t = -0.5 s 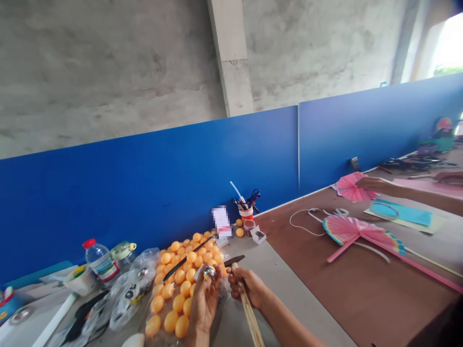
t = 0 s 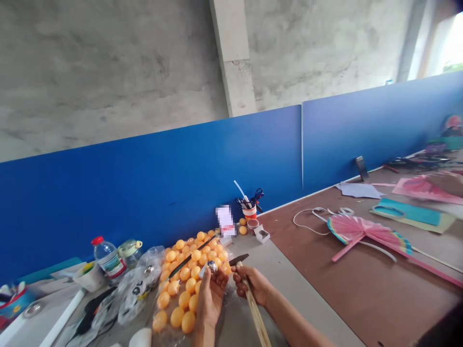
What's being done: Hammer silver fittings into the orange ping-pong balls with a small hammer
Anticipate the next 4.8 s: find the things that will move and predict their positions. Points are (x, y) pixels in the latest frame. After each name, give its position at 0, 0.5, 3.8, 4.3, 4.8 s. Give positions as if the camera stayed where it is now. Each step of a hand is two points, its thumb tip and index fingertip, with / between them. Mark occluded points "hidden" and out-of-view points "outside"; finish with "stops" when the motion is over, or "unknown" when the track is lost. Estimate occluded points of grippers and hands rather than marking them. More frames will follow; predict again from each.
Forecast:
small hammer with wooden handle: (250, 294) (257, 289) (253, 282) stops
orange ping-pong ball with silver fitting: (212, 268) (211, 268) (220, 277) stops
left hand: (212, 265)/(214, 267) (208, 263)/(211, 274) (222, 269)/(221, 272) (220, 268)/(215, 270) (219, 266)/(218, 270)
right hand: (233, 266)/(233, 269) (246, 252)/(245, 256) (242, 264)/(244, 269) stops

